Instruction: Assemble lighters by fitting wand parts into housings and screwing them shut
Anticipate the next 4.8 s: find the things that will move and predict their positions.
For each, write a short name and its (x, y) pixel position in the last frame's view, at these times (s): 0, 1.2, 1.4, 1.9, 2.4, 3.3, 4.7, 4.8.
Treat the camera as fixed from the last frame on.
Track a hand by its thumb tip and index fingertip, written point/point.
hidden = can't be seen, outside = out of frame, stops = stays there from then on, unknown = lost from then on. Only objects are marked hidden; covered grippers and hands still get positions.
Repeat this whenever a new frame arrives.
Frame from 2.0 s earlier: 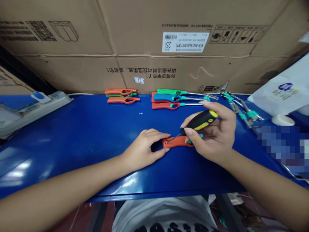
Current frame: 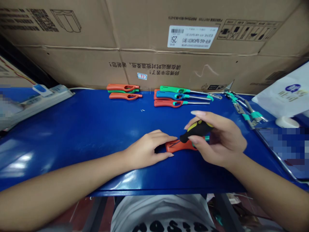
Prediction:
black and yellow screwdriver: (192, 133) (185, 129) (185, 130) (189, 133) (182, 128) (192, 136) (184, 138) (185, 140)
orange lighter with metal wand: (186, 145) (188, 144) (185, 145) (188, 145) (184, 146) (187, 146) (172, 148) (173, 148)
left hand: (175, 157)/(180, 142) (173, 155)/(179, 145) (172, 155)/(179, 146) (173, 156)/(179, 145) (173, 155)/(178, 147) (173, 156)/(180, 145) (173, 154)/(176, 148) (173, 155)/(176, 149)
right hand: (191, 138)/(199, 112) (188, 129)/(179, 106) (183, 135)/(178, 113) (192, 133)/(179, 116) (188, 133)/(176, 111) (188, 133)/(182, 119) (180, 146)/(172, 131) (181, 144)/(171, 129)

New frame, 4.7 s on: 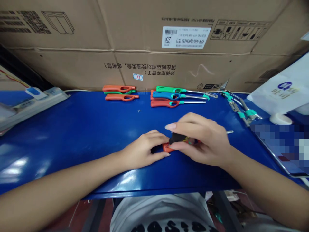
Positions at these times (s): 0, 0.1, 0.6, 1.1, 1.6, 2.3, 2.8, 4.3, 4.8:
black and yellow screwdriver: (178, 137) (178, 139) (174, 134) (177, 135) (179, 133) (179, 136) (186, 131) (213, 103) (224, 110)
orange lighter with metal wand: (168, 148) (169, 148) (172, 147) (171, 147) (173, 147) (187, 139) (189, 137) (183, 137) (173, 98)
left hand: (170, 154)/(172, 148) (170, 155)/(173, 148) (169, 155)/(172, 147) (170, 155)/(172, 147) (170, 155)/(173, 147) (171, 151)/(172, 146) (171, 151)/(173, 146) (161, 141)/(167, 139) (155, 99)/(158, 100)
right hand: (174, 145)/(165, 131) (176, 144)/(165, 129) (183, 141)/(164, 126) (175, 142)/(165, 127) (173, 139)/(166, 126) (172, 145)/(166, 130) (171, 143)/(169, 126) (207, 105)/(207, 101) (224, 115)/(223, 115)

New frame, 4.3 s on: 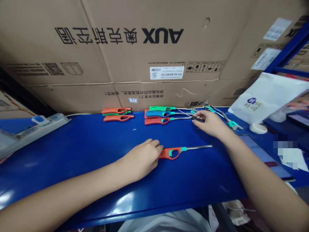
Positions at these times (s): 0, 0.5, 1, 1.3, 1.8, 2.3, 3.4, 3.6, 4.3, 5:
black and yellow screwdriver: (197, 119) (210, 124) (208, 122) (206, 120) (212, 127) stops
orange lighter with metal wand: (175, 152) (162, 118) (166, 108) (166, 109) (166, 111) (167, 114) stops
orange housing half: (118, 118) (118, 118) (118, 118) (118, 118) (118, 118) (118, 118) (114, 119) (118, 122) (163, 153) (162, 150)
orange housing half: (118, 120) (118, 120) (118, 120) (118, 120) (118, 120) (118, 120) (115, 121) (118, 124) (163, 156) (163, 153)
left hand: (155, 157)/(161, 155) (148, 119)/(150, 120) (155, 109)/(159, 107) (156, 109)/(159, 105) (156, 111)/(158, 111) (146, 113)/(148, 110) (115, 123)/(116, 121) (117, 128)/(118, 126) (156, 157)/(161, 147) (155, 157)/(159, 145)
right hand: (193, 121)/(193, 118) (210, 128)/(211, 128) (208, 126)/(208, 123) (202, 121)/(205, 115) (184, 128)/(182, 127) (179, 130)/(174, 126) (168, 140)/(161, 129) (169, 139)/(163, 129) (170, 162)/(169, 152) (173, 157)/(171, 150)

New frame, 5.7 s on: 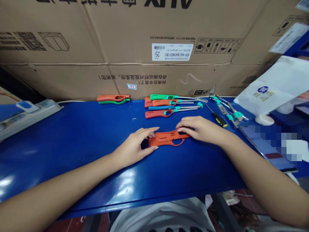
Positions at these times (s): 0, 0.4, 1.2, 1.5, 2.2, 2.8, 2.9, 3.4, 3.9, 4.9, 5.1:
orange housing half: (170, 135) (174, 150) (167, 151) (167, 147) (165, 144) (168, 143) (169, 142) (168, 141) (168, 141) (162, 143) (157, 140)
orange housing half: (165, 142) (165, 136) (164, 136) (164, 133) (163, 130) (155, 127) stops
metal wand assembly with wires: hidden hidden hidden hidden hidden hidden (240, 116) (236, 106) (234, 99) (187, 125) (186, 125)
left hand: (156, 146)/(160, 129) (154, 142)/(157, 128) (157, 151)/(163, 143) (154, 145)/(161, 140) (156, 143)/(160, 136) (159, 155)/(165, 141) (158, 153)/(165, 139) (156, 147)/(162, 139) (155, 148)/(163, 139) (149, 148)/(161, 139) (146, 147)/(155, 139)
right hand: (179, 130)/(176, 131) (183, 140)/(180, 143) (177, 143)/(176, 142) (177, 141)/(176, 140) (176, 137)/(172, 135) (190, 118)/(190, 119) (197, 112)/(197, 113) (223, 110)/(229, 105) (226, 100)/(227, 98) (179, 129)/(180, 126) (180, 128)/(182, 127)

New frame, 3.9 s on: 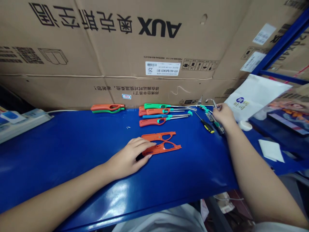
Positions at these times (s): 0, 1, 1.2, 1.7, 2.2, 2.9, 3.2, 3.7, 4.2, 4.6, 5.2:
orange housing half: (161, 148) (156, 150) (151, 148) stops
metal wand assembly with wires: (218, 108) (178, 133) (178, 132) (175, 137) (174, 142) (172, 139) (173, 139) (172, 142) stops
left hand: (150, 156)/(157, 146) (144, 156)/(155, 147) (140, 155)/(149, 147) (149, 151)/(147, 147) (145, 148)/(145, 148) (144, 143)/(146, 143) (144, 143)/(146, 142) (145, 146)/(147, 148) (146, 147)/(148, 147) (148, 147)/(149, 147) (145, 144)/(146, 144)
right hand: (212, 109)/(213, 107) (171, 137)/(173, 134) (172, 135)/(175, 134) (170, 140)/(173, 139) (169, 145)/(172, 146) (169, 141)/(169, 142) (169, 141)/(170, 142) (163, 148)/(170, 145) (165, 146)/(167, 146) (165, 146)/(164, 145) (168, 152)/(163, 150)

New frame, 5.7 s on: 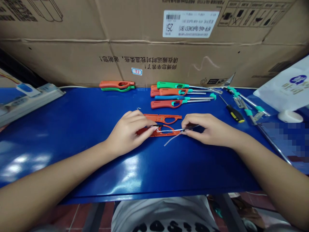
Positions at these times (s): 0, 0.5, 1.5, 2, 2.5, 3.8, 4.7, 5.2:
metal wand assembly with wires: (191, 128) (191, 128) (191, 130) (190, 129) (188, 129) (187, 137) stops
left hand: (156, 128)/(155, 128) (153, 126)/(154, 125) (155, 130)/(156, 129) (154, 131)/(156, 130) (155, 130)/(156, 129) (159, 133)/(162, 131) (160, 132)/(162, 131) (162, 134)/(163, 132)
right hand: (184, 132)/(185, 133) (189, 129)/(186, 134) (184, 132)/(186, 133) (183, 130)/(185, 132) (183, 129)/(185, 130) (174, 140)/(172, 139) (172, 140)/(169, 138) (170, 142)/(174, 140)

